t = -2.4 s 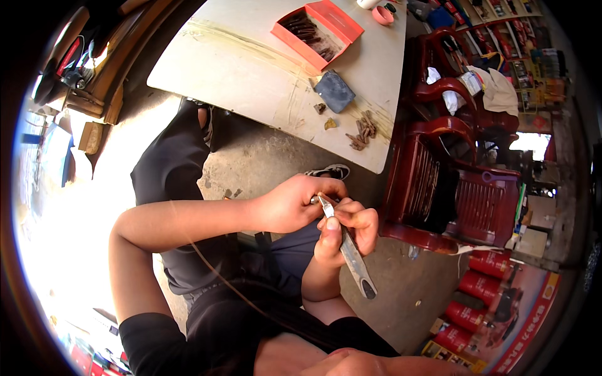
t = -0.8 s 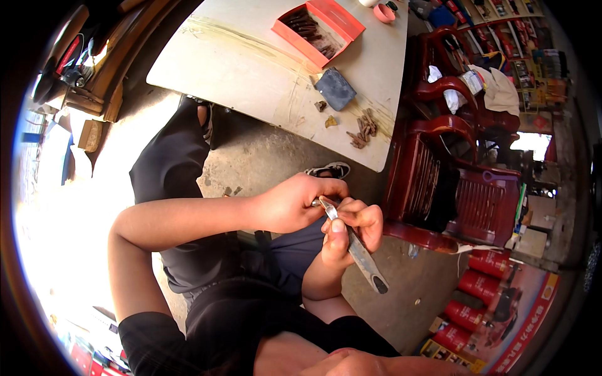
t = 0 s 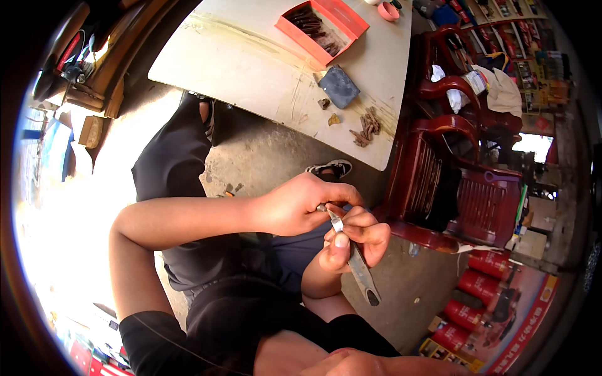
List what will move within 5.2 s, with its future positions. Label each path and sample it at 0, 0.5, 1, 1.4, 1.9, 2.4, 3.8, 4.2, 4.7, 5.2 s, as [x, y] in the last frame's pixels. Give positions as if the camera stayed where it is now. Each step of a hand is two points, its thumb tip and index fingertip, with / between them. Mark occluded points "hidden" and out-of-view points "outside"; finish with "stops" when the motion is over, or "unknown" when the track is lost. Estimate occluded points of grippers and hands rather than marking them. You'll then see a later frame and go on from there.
flat metal carving knife: [356, 260] [358, 258] [387, 231] [340, 147] [298, 103] stops
slim steel chisel: [321, 208] [322, 202] [343, 189] [330, 213] [318, 202] [326, 191] [346, 205] [338, 221] [337, 219] [348, 205]
small yellow-backed sandpaper scrap: [334, 119] [334, 119] [334, 119] [334, 119] [334, 119] [342, 121] [366, 199] [367, 223] [360, 226] [372, 212]
left hand: [334, 215]/[356, 207] [328, 213]/[355, 203] [346, 198]/[356, 191] [339, 223]/[332, 217] [329, 207]/[311, 210] [337, 196]/[322, 205] [326, 206]/[335, 194] [337, 231]/[338, 234] [336, 233]/[337, 230] [339, 214]/[350, 196]
right hand: [342, 234]/[352, 229] [340, 231]/[352, 226] [378, 206]/[381, 207] [310, 146]/[312, 162] [292, 112]/[299, 118] [340, 125]/[342, 119] [360, 208]/[355, 207] [357, 230]/[350, 222] [350, 228]/[348, 220] [374, 212]/[357, 207]

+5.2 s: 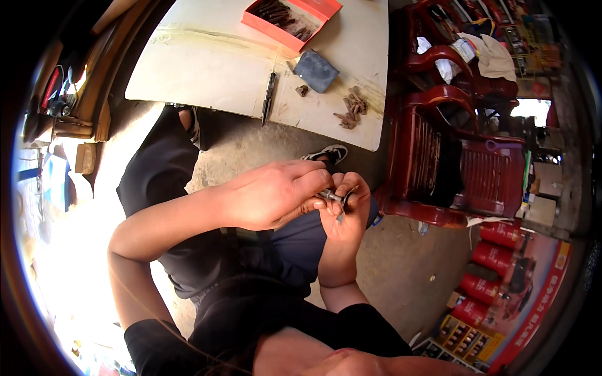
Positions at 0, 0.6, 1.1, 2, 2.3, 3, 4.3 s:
small yellow-backed sandpaper scrap: [344, 202] [338, 189] [340, 206] [356, 199] [355, 203] [358, 188] [366, 197]
left hand: [318, 206]/[327, 185] [301, 196]/[315, 183] [316, 197]/[326, 185] [321, 193]/[332, 180] [315, 195]/[327, 176] [318, 198]/[330, 183] [323, 192]/[331, 183]
right hand: [356, 199]/[338, 195] [344, 190]/[335, 196] [355, 206]/[337, 192] [349, 196]/[350, 185] [357, 207]/[353, 185] [344, 195]/[342, 184] [352, 202]/[349, 189]

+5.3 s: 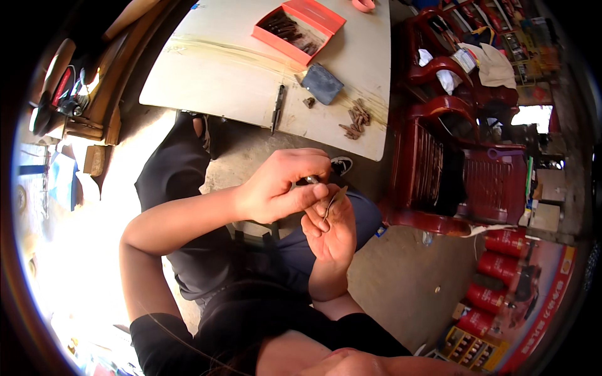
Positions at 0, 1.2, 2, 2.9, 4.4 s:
slim steel chisel: [309, 180] [330, 163] [330, 163] [330, 166] hidden
small yellow-backed sandpaper scrap: [332, 201] [343, 193] [341, 192] [337, 191] [375, 208]
left hand: [324, 195]/[311, 187] [325, 166]/[321, 182] [325, 168]/[326, 174] [321, 165]/[315, 170] [376, 193]/[370, 186]
right hand: [339, 204]/[329, 204] [335, 196]/[331, 188] [332, 190]/[329, 185] [335, 189]/[322, 188] [386, 207]/[378, 207]

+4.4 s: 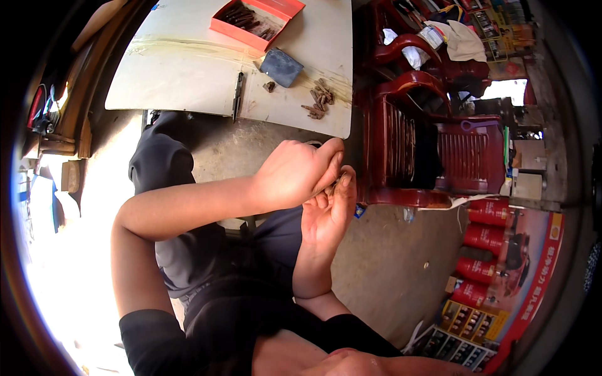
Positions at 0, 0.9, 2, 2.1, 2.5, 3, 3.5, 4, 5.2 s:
slim steel chisel: hidden hidden hidden hidden hidden hidden hidden [241, 190] [233, 275]
small yellow-backed sandpaper scrap: [339, 180] [334, 180] [336, 197] [332, 200] [324, 214] [314, 191] [314, 149] [282, 198] [276, 259]
left hand: [338, 163]/[331, 157] [329, 161]/[324, 158] [326, 156]/[315, 176] [322, 160]/[309, 184] [322, 170]/[307, 183] [316, 177]/[304, 182] [267, 154]/[271, 196] [269, 196]/[267, 198] [265, 262]/[266, 251]
right hand: [350, 176]/[342, 178] [349, 176]/[336, 182] [359, 184]/[339, 192] [354, 195]/[335, 201] [317, 206]/[320, 209] [332, 183]/[325, 195] [316, 153]/[316, 148] [297, 196]/[300, 184] [279, 264]/[286, 255]

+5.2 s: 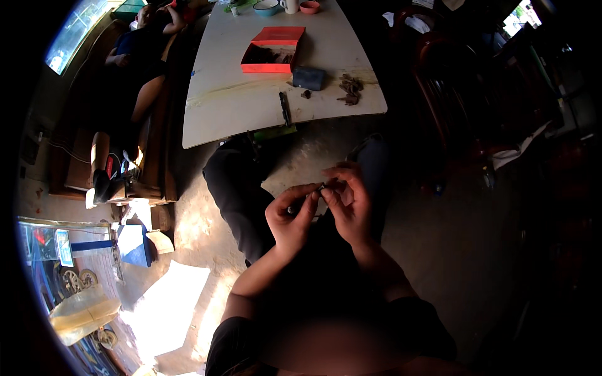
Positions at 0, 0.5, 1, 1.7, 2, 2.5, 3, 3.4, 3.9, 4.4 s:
slim steel chisel: [291, 209] [295, 181] [309, 148] [273, 120] [264, 119] [261, 121] [262, 122] [263, 122] [266, 121] [270, 123]
small yellow-backed sandpaper scrap: [322, 187] [318, 173] [347, 144] [307, 136] [294, 143] [291, 146] [292, 146] [294, 146] [295, 145] [298, 149]
left hand: [315, 194]/[314, 184] [312, 180]/[311, 169] [317, 150]/[312, 132] [257, 94]/[280, 111] [247, 98]/[269, 112] [245, 99]/[267, 114] [248, 98]/[268, 117] [249, 98]/[269, 117] [253, 99]/[273, 118] [257, 99]/[277, 120]
right hand: [324, 190]/[326, 179] [333, 163]/[328, 161] [350, 137]/[349, 134] [300, 143]/[308, 128] [286, 147]/[294, 136] [284, 149]/[291, 139] [284, 151]/[290, 139] [285, 151]/[292, 140] [287, 151]/[294, 138] [290, 153]/[296, 144]

